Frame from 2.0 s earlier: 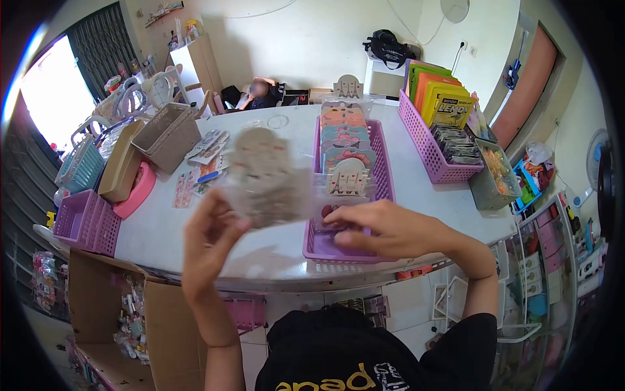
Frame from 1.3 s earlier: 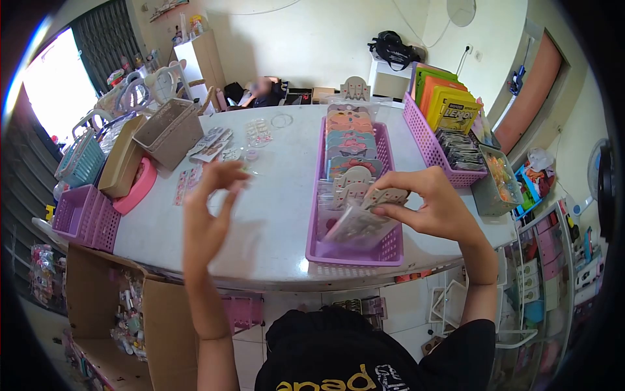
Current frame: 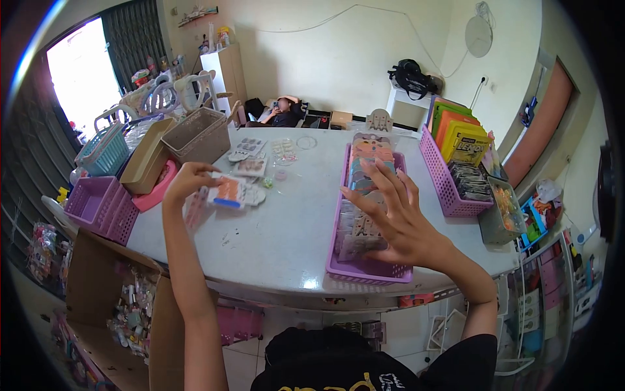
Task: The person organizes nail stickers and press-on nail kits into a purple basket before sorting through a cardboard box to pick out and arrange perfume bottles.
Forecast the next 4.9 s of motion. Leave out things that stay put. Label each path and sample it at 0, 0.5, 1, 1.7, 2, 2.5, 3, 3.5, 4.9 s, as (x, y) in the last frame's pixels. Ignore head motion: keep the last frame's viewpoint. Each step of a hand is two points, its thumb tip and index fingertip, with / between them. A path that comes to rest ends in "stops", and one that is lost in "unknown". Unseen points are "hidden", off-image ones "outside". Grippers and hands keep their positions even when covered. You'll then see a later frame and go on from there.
orange press-on nail pack with blue strip: (232, 192) (357, 222) (369, 249) (362, 245) (364, 249) hidden hidden hidden hidden
dark green press-on nail pack: (233, 193) (233, 193) (233, 193) (235, 198) (222, 210) (382, 243) (363, 249) (362, 248) hidden
brown press-on nail pack: (250, 167) (250, 167) (250, 167) (250, 167) (250, 167) (250, 167) (254, 166) (259, 165) (366, 257)
left hand: (217, 184)/(214, 171) (317, 228)/(300, 216) (246, 204)/(229, 187) (232, 199)/(211, 191) (205, 212)/(191, 212) (356, 258)/(347, 252) (253, 174)/(239, 160) (255, 167)/(257, 161) (261, 158)/(241, 142)
right hand: (368, 256)/(346, 194) (375, 246)/(382, 202) (390, 255)/(385, 247) (369, 243)/(375, 221) (378, 252)/(379, 238) (397, 265)/(391, 220) (374, 263)/(379, 243) (369, 261)/(375, 231) (373, 272)/(365, 245)

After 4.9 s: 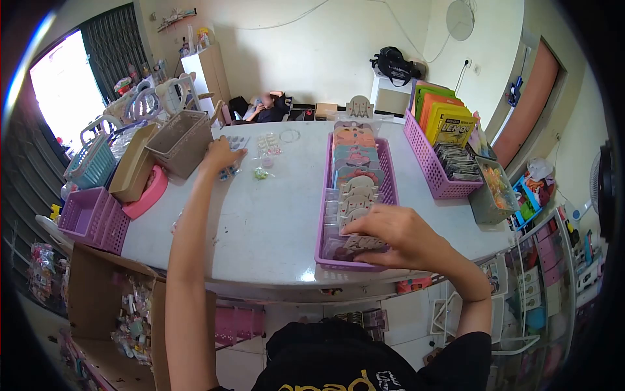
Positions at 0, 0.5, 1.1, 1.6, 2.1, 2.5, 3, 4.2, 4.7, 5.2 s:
grey-purple press-on nail pack: (234, 144) (237, 139) (350, 228) (348, 243) (349, 247) (347, 246) (360, 250) stops
pink nail sheet: (191, 219) (191, 219) (191, 219) (191, 219) (188, 225) (236, 184) (363, 154) (399, 151) (365, 167) (363, 171)
blue nail sheet: (228, 170) (228, 170) (228, 170) (228, 170) (228, 170) hidden hidden hidden (304, 136) (331, 152)
pale nail sheet: (268, 145) (268, 145) (268, 145) (268, 145) (268, 145) (268, 145) hidden (268, 144) (306, 127) (332, 149)
left hand: (245, 155)/(224, 141) (240, 155)/(227, 129) (322, 237)/(336, 215) (246, 149)/(244, 132) (194, 227)/(181, 207) (241, 180)/(236, 172) (294, 125)/(284, 132) (279, 137)/(263, 127) (316, 117)/(288, 87) (346, 159)/(316, 123)
right hand: (363, 259)/(352, 232) (352, 259)/(330, 196) (381, 257)/(396, 190) (367, 253)/(353, 213) (363, 258)/(361, 244) (364, 253)/(361, 221) (365, 177)/(381, 121) (387, 163)/(405, 118) (360, 174)/(374, 139) (349, 180)/(360, 133)

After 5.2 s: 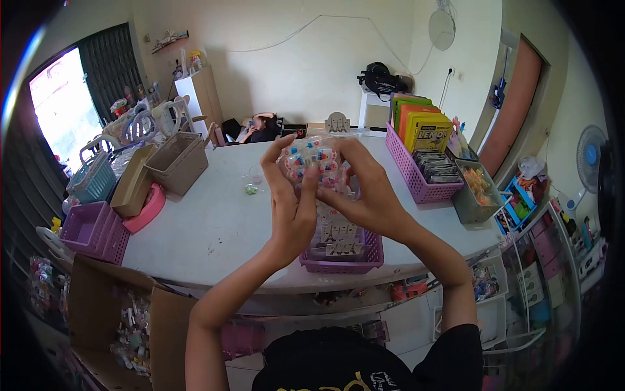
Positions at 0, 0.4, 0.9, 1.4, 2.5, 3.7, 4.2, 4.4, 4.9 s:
pink nail sheet: (322, 171) (402, 201) (333, 249) (327, 250) hidden hidden hidden hidden hidden
blue nail sheet: (309, 164) (407, 198) hidden hidden hidden hidden hidden hidden hidden
pale nail sheet: (311, 161) (404, 201) hidden hidden hidden hidden hidden hidden hidden
long purple basket of nail packs: (340, 213) (340, 213) (340, 213) (340, 213) (362, 198) (379, 157) stops
large cardboard box: (132, 327) (132, 327) (132, 327) (132, 327) (132, 327) (132, 327) (131, 348) (133, 344) (142, 341)
left hand: (316, 167)/(290, 138) (326, 248)/(321, 165) (318, 244)/(324, 161) (323, 240)/(316, 163) (346, 238)/(325, 198) (105, 353)/(92, 330) outside/(117, 389) outside/(121, 387) (87, 352)/(83, 341)
right hand: (321, 185)/(328, 143) (400, 212)/(415, 181) (369, 258)/(348, 241) (349, 249)/(336, 249) (382, 252)/(398, 219) (286, 316)/(279, 310) (143, 378)/(159, 383) (144, 379)/(160, 382) (150, 385)/(163, 384)

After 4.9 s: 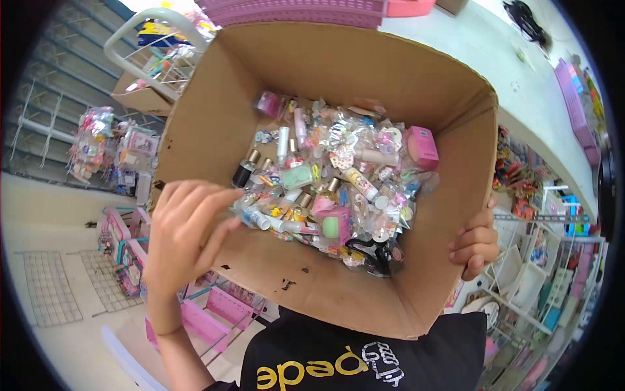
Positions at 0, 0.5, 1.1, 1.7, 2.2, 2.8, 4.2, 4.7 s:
heap of small clear accessory packets: (356, 171) (356, 171) (336, 150) (347, 160) (342, 166) (312, 166) (337, 173) (346, 176)
left hand: (241, 225)/(233, 195) (228, 144)/(240, 126) (242, 97)/(255, 92) (240, 111)/(250, 107) (231, 112)/(247, 109) (237, 97)/(247, 91) (342, 163)/(364, 150) (317, 219)/(337, 198)
right hand: (468, 263)/(451, 256) (463, 237)/(468, 256) (246, 210)/(243, 195) (371, 209)/(362, 196) (366, 143)/(376, 125) (290, 220)/(291, 169) (407, 112)/(416, 105) (411, 106)/(421, 101)

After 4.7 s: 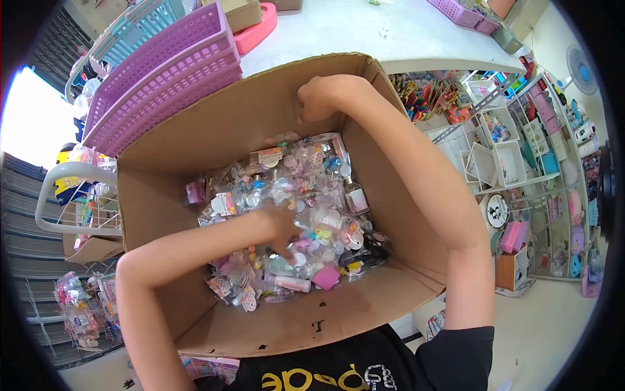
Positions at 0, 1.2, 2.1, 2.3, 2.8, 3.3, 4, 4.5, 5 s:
amber perfume bottle with teal label: hidden hidden (368, 239) (368, 239) (368, 244) (375, 232) (349, 125) (357, 20) (355, 22)
black claw hair clip: (369, 254) (306, 148) (286, 143) (296, 142) (289, 152) stops
heap of small clear accessory packets: (293, 215) (281, 220) (278, 219) (277, 222) (266, 209) (266, 209) (266, 209) (266, 209) (265, 201)
left hand: (296, 263)/(300, 234) (301, 159)/(288, 162) (290, 193)/(282, 180) (292, 201)/(283, 183) (361, 236)/(363, 231) (353, 229)/(353, 221) (312, 161)/(320, 104) (342, 197)/(351, 182) (331, 195)/(322, 162)
right hand: (304, 122)/(311, 109) (296, 135)/(307, 116) (299, 133)/(305, 114) (294, 128)/(299, 110) (295, 128)/(304, 112) (352, 147)/(332, 121) (352, 153)/(332, 99) (348, 36)/(362, 20) (364, 0)/outside

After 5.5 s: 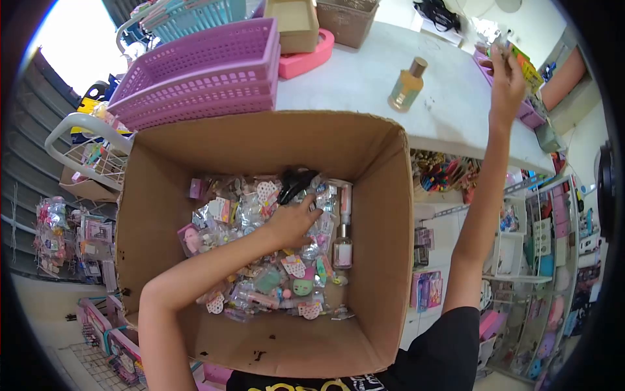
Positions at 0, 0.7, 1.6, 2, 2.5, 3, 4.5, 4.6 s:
pale pink perfume bottle with white label: (343, 250) (343, 253) (329, 233) (477, 125) (440, 83) (429, 73) stops
heap of small clear accessory packets: (256, 230) (250, 250) stops
left hand: (306, 242)/(315, 211) (349, 248)/(334, 230) (326, 212)/(321, 170) (327, 252)/(330, 244) (271, 308)/(287, 299) (219, 280)/(237, 267) (173, 224)/(180, 219) (171, 222)/(180, 217)
right hand: (493, 50)/(490, 42) (341, 185)/(343, 164) (320, 246)/(321, 174) (451, 121)/(466, 105) (423, 83)/(439, 80) (456, 72)/(459, 69) (222, 276)/(210, 274) (226, 281)/(214, 277)

